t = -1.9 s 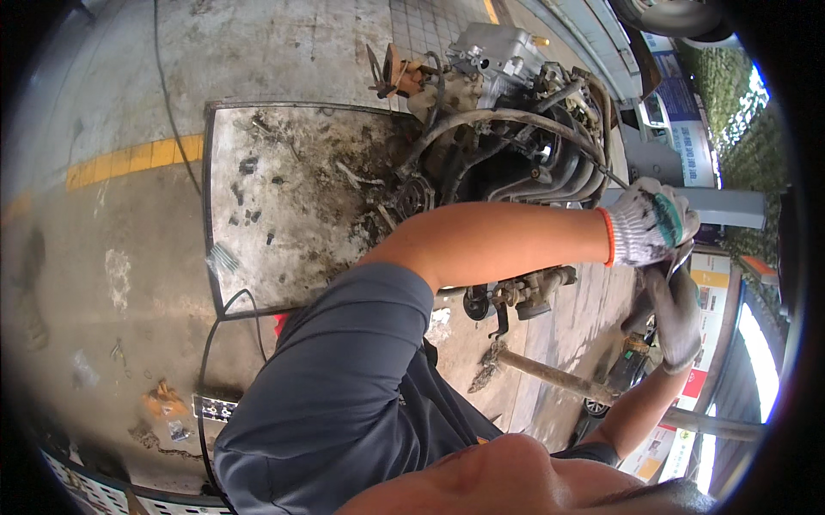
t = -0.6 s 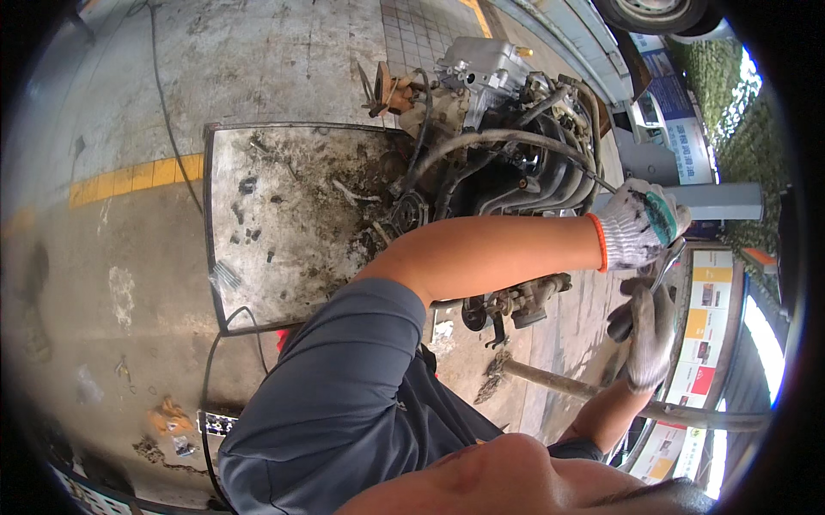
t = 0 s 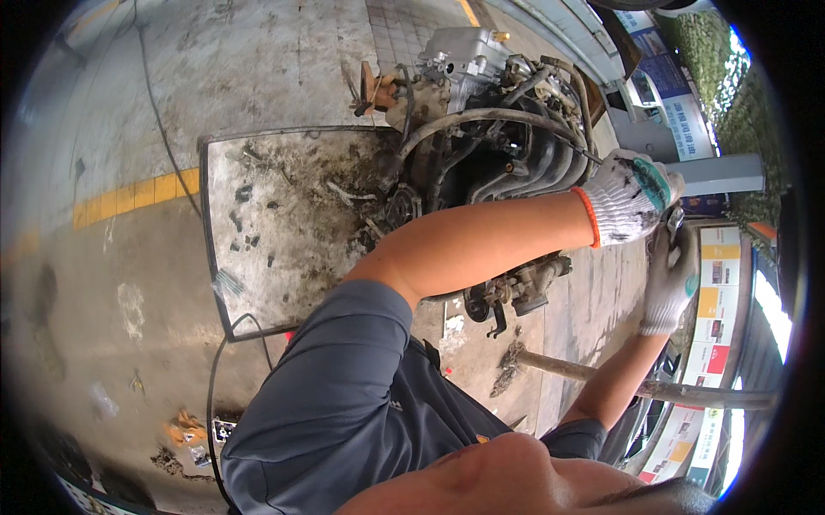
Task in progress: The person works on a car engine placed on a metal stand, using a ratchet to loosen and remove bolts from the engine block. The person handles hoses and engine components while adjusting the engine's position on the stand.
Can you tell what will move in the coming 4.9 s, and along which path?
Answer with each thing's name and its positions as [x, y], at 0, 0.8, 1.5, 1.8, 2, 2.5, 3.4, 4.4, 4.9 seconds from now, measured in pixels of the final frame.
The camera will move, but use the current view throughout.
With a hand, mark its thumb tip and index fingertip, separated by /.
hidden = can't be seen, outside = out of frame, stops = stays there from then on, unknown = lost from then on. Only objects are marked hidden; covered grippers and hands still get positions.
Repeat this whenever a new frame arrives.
ratchet wrench with black-grip extension: [674, 219] [663, 216] [670, 223] [668, 218] [667, 222] [632, 198] [649, 228] [667, 253] [613, 211]
long arched dusty rubber hose: [490, 115] [490, 115] [490, 115] [490, 115] [490, 115] [490, 115] [513, 105] [482, 150] [475, 133]
left hand: [659, 209]/[658, 189] [654, 209]/[651, 186] [649, 216]/[648, 199] [648, 214]/[645, 193] [652, 216]/[645, 196] [590, 185]/[592, 166] [483, 109]/[508, 89] [458, 159]/[454, 103] [455, 139]/[455, 79]
right hand: [667, 234]/[680, 220] [638, 250]/[650, 231] [660, 239]/[660, 216] [655, 233]/[655, 222] [651, 242]/[649, 234] [640, 202]/[644, 189] [668, 237]/[676, 231] [702, 273]/[708, 267] [639, 215]/[647, 214]

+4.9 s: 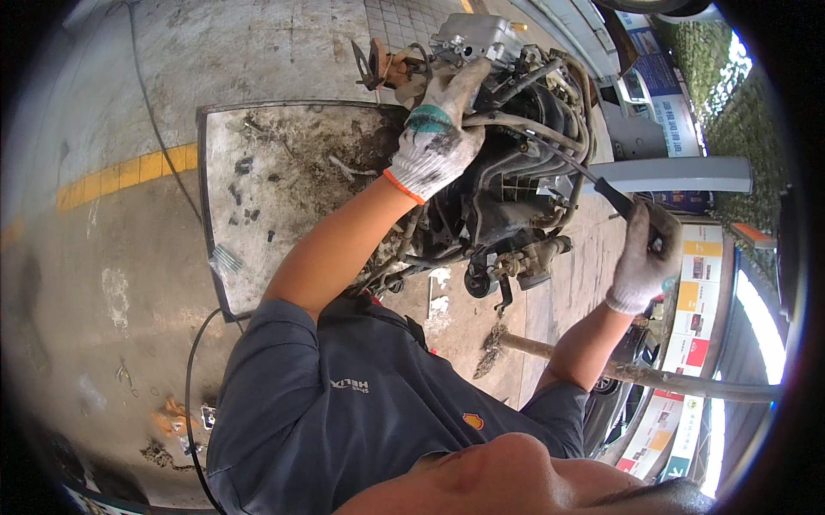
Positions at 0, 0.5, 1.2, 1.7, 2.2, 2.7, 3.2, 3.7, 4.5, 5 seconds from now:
ratchet wrench with black-grip extension: [619, 202] [594, 200] [614, 193] [619, 196] [632, 223] [657, 224] [655, 232] [658, 206] [630, 240] [653, 238]
long arched dusty rubber hose: [496, 118] [498, 132] [498, 134] [501, 160] [497, 128] stops
left hand: [478, 123]/[487, 66] [473, 140]/[481, 82] [471, 164]/[463, 107] [580, 215]/[596, 170] [611, 231]/[616, 219] [636, 225]/[631, 211] [633, 222]/[630, 213] [625, 208]/[625, 198] [637, 247]/[640, 219] [655, 236]/[650, 220]
right hand: [642, 207]/[649, 207] [598, 213]/[615, 208] [633, 209]/[643, 191] [638, 202]/[639, 186] [634, 244]/[645, 215] [672, 218]/[671, 181] [656, 259]/[654, 228] [676, 215]/[682, 161] [617, 239]/[624, 217] [624, 254]/[631, 237]

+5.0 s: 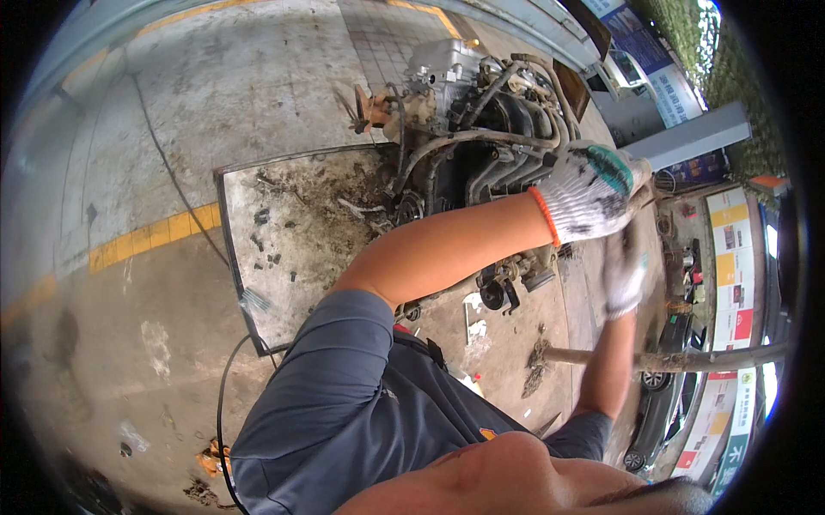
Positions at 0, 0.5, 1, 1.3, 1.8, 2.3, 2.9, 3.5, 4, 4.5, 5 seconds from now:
ratchet wrench with black-grip extension: [638, 200] [621, 197] [599, 203] [574, 167] [576, 172] [621, 245] [600, 177] [641, 165] [647, 155] [643, 150] [637, 145]
long arched dusty rubber hose: [477, 134] [477, 134] [477, 134] [476, 131] [474, 131] [476, 143] [486, 142] [466, 151] stops
left hand: [636, 196]/[626, 181] [626, 188]/[613, 177] [603, 165]/[591, 171] [459, 152]/[447, 117] [439, 145]/[433, 124] [435, 145]/[450, 126] [435, 158]/[439, 137] [606, 149]/[623, 130] [638, 171]/[626, 149] [598, 121]/[598, 98] [614, 145]/[607, 109]
right hand: [615, 225]/[622, 206] [603, 217]/[604, 200] [590, 210]/[606, 181] [579, 181]/[591, 159] [576, 189]/[589, 170] [640, 264]/[655, 248] [607, 190]/[624, 176] [631, 215]/[650, 174] [660, 64]/[662, 57] [583, 119]/[584, 87] [619, 189]/[631, 157]

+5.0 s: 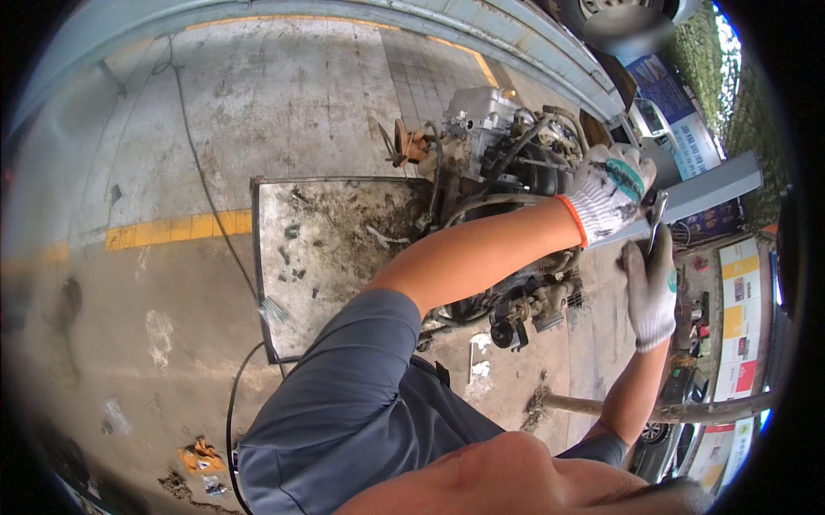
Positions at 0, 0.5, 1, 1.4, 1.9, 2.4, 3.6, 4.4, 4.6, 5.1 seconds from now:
ratchet wrench with black-grip extension: [656, 206] [650, 219] [652, 223] [640, 219] [626, 217] [630, 209] [644, 204] [649, 209] [663, 221] [648, 208]
left hand: [636, 205]/[633, 171] [633, 221]/[632, 197] [625, 237]/[630, 219] [621, 228]/[623, 207] [612, 215]/[626, 193] [618, 215]/[625, 193] [630, 208]/[628, 190] [628, 201]/[629, 185] [641, 219]/[641, 203] [631, 208]/[629, 193]
right hand: [635, 247]/[649, 217] [645, 238]/[649, 219] [661, 231]/[659, 196] [655, 218]/[658, 197] [633, 245]/[636, 221] [653, 228]/[662, 212] [631, 253]/[637, 239] [634, 240]/[632, 230] [674, 235]/[673, 218] [663, 225]/[671, 205]

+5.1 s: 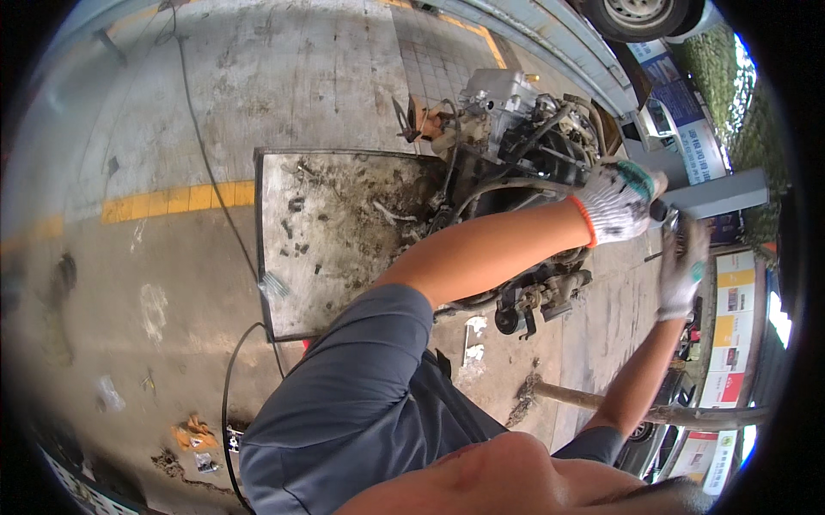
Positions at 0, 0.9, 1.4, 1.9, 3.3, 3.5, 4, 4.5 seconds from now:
ratchet wrench with black-grip extension: [663, 212] [663, 216] [634, 214] [640, 234] [676, 242] [676, 234] [674, 206] [675, 183]
left hand: [647, 211]/[646, 195] [647, 218]/[650, 200] [601, 202]/[609, 176] [523, 148]/[533, 139] [565, 185]/[564, 137] [595, 214]/[593, 164] [600, 198]/[585, 163] [615, 160]/[594, 147]
right hand: [674, 230]/[684, 212] [655, 237]/[659, 238] [648, 226]/[657, 211] [630, 213]/[643, 208] [677, 249]/[689, 242] [680, 241]/[693, 234] [678, 218]/[693, 209] [680, 187]/[692, 178]

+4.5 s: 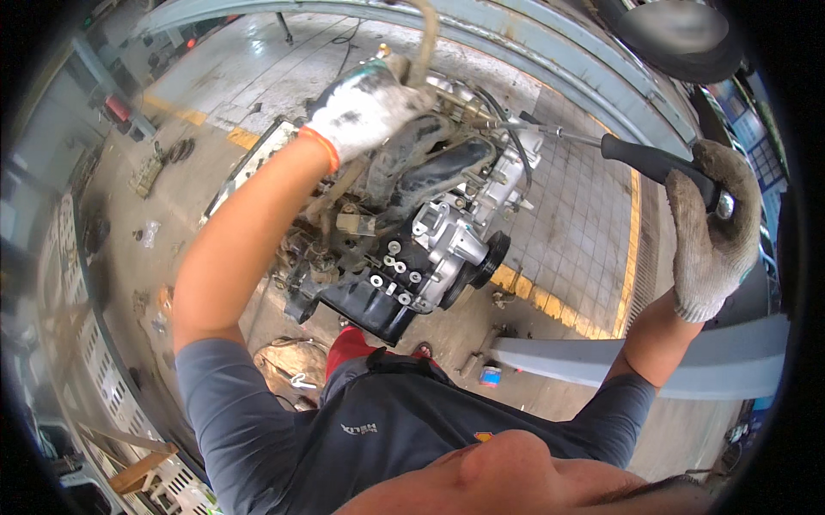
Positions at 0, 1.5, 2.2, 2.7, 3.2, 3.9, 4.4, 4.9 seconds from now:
ratchet wrench with black-grip extension: [655, 164] hidden [399, 140] hidden hidden [372, 82] [293, 129] [343, 81]
curved tan rubber hose: [421, 58] [371, 166] [422, 225] [422, 225] [422, 225] hidden hidden hidden
left hand: [433, 94]/[416, 89] [377, 118]/[381, 100] [321, 100]/[336, 66] [315, 75]/[321, 39] [299, 88]/[287, 70] [400, 79]/[402, 61] [350, 101]/[356, 85] [387, 82]/[366, 60]
right hand: [675, 179]/[704, 147] [468, 179]/[447, 148] [519, 194]/[506, 158] unknown

